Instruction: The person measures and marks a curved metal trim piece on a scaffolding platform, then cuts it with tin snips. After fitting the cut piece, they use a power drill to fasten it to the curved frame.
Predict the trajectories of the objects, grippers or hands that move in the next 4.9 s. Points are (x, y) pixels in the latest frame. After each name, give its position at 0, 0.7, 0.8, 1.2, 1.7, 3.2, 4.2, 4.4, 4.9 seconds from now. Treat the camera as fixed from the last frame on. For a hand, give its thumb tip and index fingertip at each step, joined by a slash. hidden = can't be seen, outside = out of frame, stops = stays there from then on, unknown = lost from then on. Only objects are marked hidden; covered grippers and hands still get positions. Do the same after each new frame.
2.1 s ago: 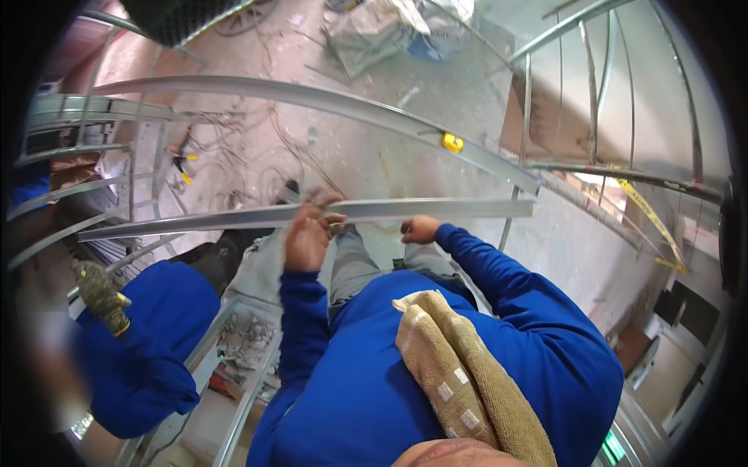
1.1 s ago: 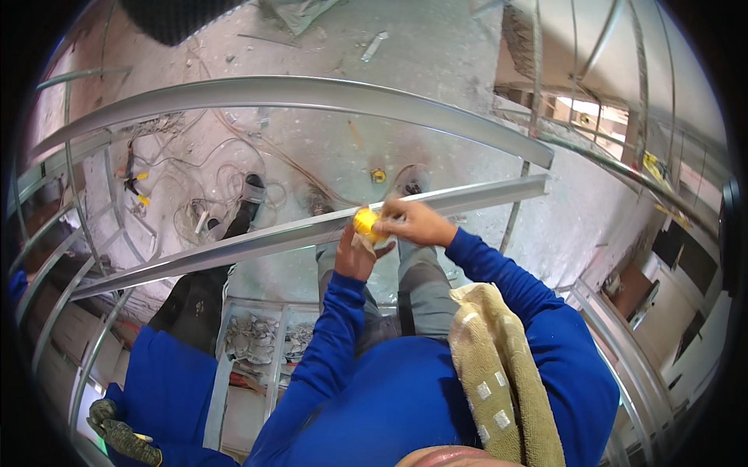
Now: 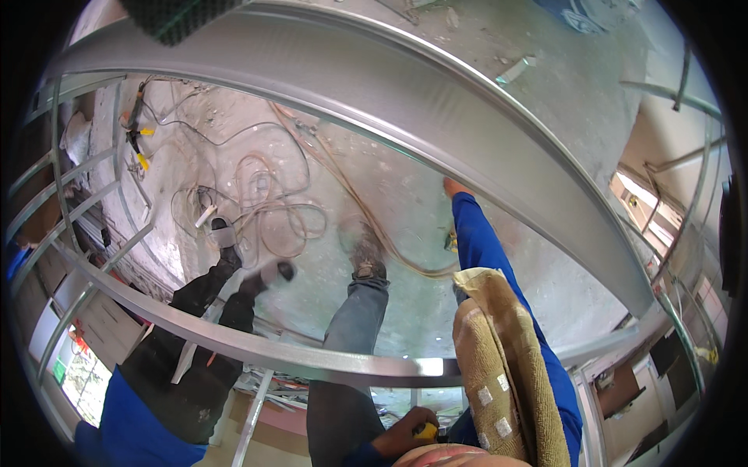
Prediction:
yellow tape measure: (427, 431) hidden hidden hidden hidden outside outside outside outside
orange pencil: (461, 259) (464, 459) outside outside (584, 440) hidden (551, 362) stops
left hand: (435, 436)/(436, 418) (390, 397)/(410, 383) (390, 401)/(403, 376) (456, 447)/(453, 409) (513, 431)/(486, 408) (334, 431)/(300, 408) (321, 412)/(284, 399) (313, 418)/(275, 405) (320, 403)/(277, 387)
right hand: (443, 179)/(448, 172) (427, 436)/(421, 408) (426, 439)/(420, 415) (465, 444)/(463, 436) (562, 421)/(552, 411) (666, 278)/(661, 268) (573, 320)/(568, 319) (567, 318)/(562, 318) (565, 320)/(560, 318)

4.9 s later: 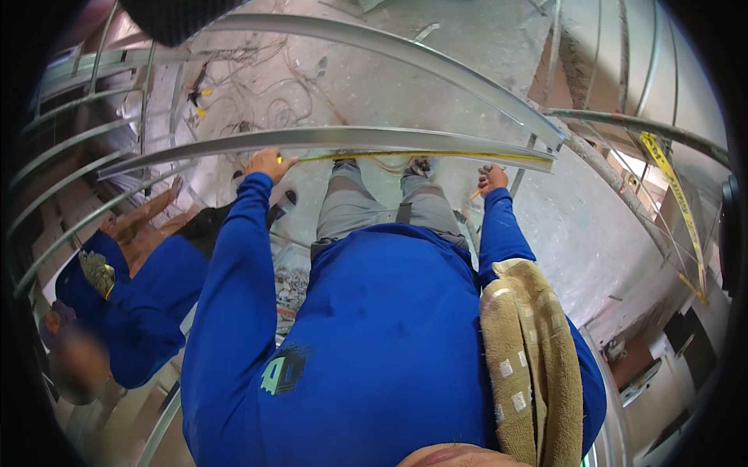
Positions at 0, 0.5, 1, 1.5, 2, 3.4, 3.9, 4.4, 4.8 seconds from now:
yellow tape measure: (279, 160) (273, 140) (265, 135) (262, 134) (262, 134) (285, 127) (285, 127) (284, 139) (288, 177)
orange pencil: (479, 190) (448, 184) (372, 122) (359, 115) (401, 110) (391, 113) (392, 118) (433, 149) (506, 217)
left hand: (296, 159)/(275, 160) (296, 143)/(283, 139) (293, 139)/(281, 135) (287, 137)/(276, 134) (284, 136)/(272, 134) (303, 135)/(290, 133) (303, 134)/(290, 133) (303, 149)/(290, 147) (305, 189)/(294, 185)
right hand: (489, 164)/(485, 165) (466, 160)/(444, 172) (358, 123)/(363, 128) (342, 121)/(347, 122) (384, 119)/(386, 121) (372, 125)/(375, 128) (374, 127)/(376, 130) (438, 140)/(435, 139) (518, 208)/(509, 195)

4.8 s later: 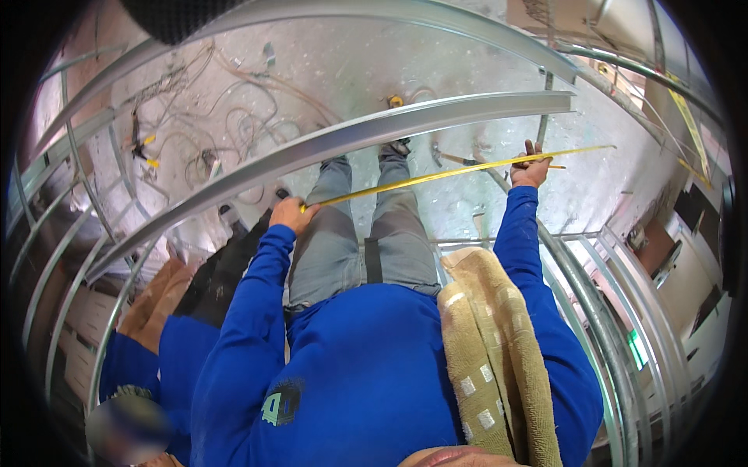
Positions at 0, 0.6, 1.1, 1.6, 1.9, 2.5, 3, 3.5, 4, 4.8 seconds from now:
yellow tape measure: (300, 208) (339, 184) (406, 177) (397, 127) (393, 110) (381, 94) stops
orange pencil: (540, 166) (382, 172) (417, 181) (417, 137) (404, 104) (481, 156) (483, 93) (417, 65) (343, 97) (225, 105)
left hand: (319, 207)/(303, 206) (344, 165)/(334, 179) (404, 189)/(394, 177) (398, 201)/(391, 203) (402, 197)/(400, 205) (408, 199)/(397, 197) (322, 193)/(315, 196) (331, 236)/(329, 238) (267, 244)/(264, 245) (214, 224)/(217, 228)
right hand: (549, 154)/(536, 142) (369, 177)/(361, 174) (395, 194)/(404, 181) (411, 149)/(416, 147) (398, 114)/(403, 112) (473, 168)/(474, 166) (487, 104)/(479, 99) (419, 83)/(421, 82) (345, 116)/(348, 113) (228, 121)/(238, 123)

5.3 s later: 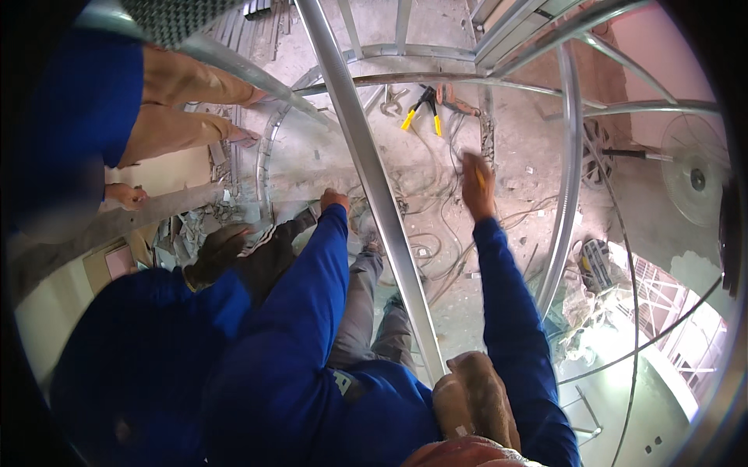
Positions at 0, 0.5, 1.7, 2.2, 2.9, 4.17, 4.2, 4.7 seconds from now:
orange pencil: (479, 177) (441, 65) (442, 65) (409, 323) (402, 409) (399, 418) (399, 418) (397, 406)
metal try square: (374, 99) (374, 99) hidden (352, 268) (421, 432) (426, 412) (426, 411) (436, 399)
left hand: (341, 195)/(337, 196) (349, 151)/(345, 143) (374, 213)/(367, 202) (333, 261)/(337, 249) (406, 410)/(415, 408) (406, 389)/(411, 378) (405, 388)/(411, 377) (422, 371)/(433, 362)
right hand: (466, 161)/(464, 159) (429, 55)/(437, 51) (426, 54)/(437, 49) (414, 308)/(419, 303) (412, 406)/(413, 403) (402, 413)/(400, 410) (402, 413)/(401, 410) (402, 399)/(399, 396)

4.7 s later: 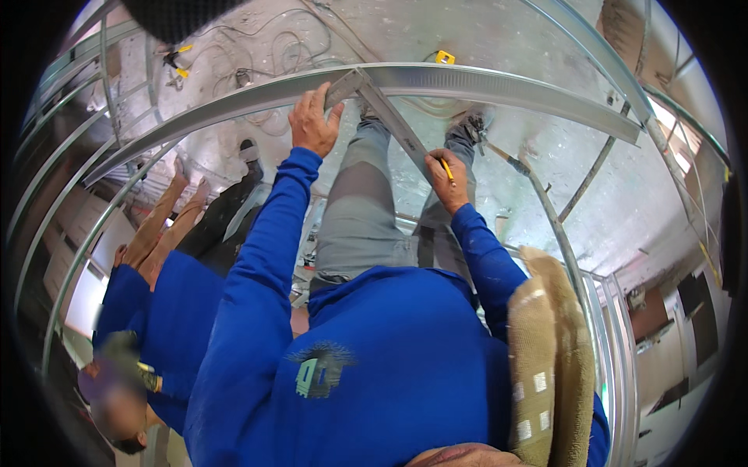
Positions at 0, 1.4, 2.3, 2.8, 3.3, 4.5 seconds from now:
orange pencil: (448, 172) (445, 110) (440, 101) (444, 102) (447, 98) (449, 134)
metal try square: (380, 103) (429, 86) (425, 86) stops
left hand: (343, 105)/(329, 83) (400, 68)/(386, 49) (404, 69)/(388, 50) stops
right hand: (429, 156)/(429, 155) (435, 98)/(445, 91) (431, 90)/(442, 86) (433, 89)/(442, 87) (437, 88)/(444, 87) (440, 121)/(446, 121)

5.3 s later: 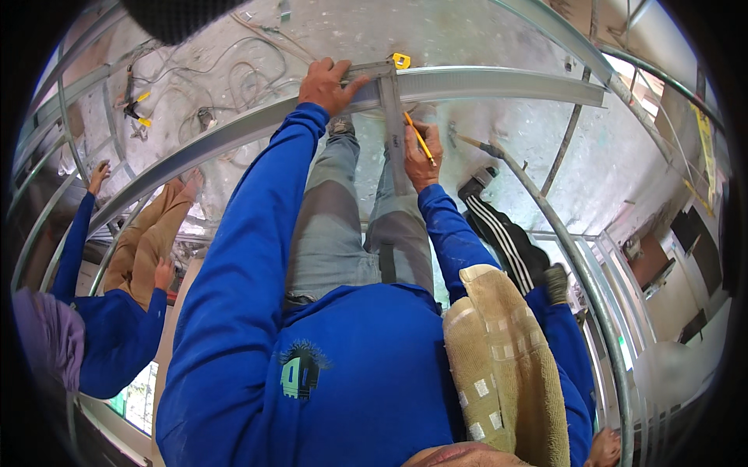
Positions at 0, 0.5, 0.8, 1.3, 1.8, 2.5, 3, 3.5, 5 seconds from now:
orange pencil: (420, 139) (412, 134) (417, 147) (460, 150) (484, 153) hidden hidden hidden hidden
metal try square: (390, 99) (401, 100) (402, 108) (541, 189) (512, 130) (460, 59) stops
left hand: (366, 80)/(347, 64) (361, 82)/(344, 66) (358, 80)/(341, 65) (446, 157)/(425, 133) (377, 225)/(345, 199) (416, 229)/(380, 216) (371, 207)/(336, 200) (365, 188)/(347, 186) (235, 58)/(269, 7)
right hand: (408, 126)/(413, 124) (405, 125)/(409, 123) (410, 141)/(414, 138) (479, 212)/(478, 205) (480, 155)/(478, 163) (461, 87)/(465, 92) (489, 116)/(493, 128) (478, 100)/(476, 101) unknown

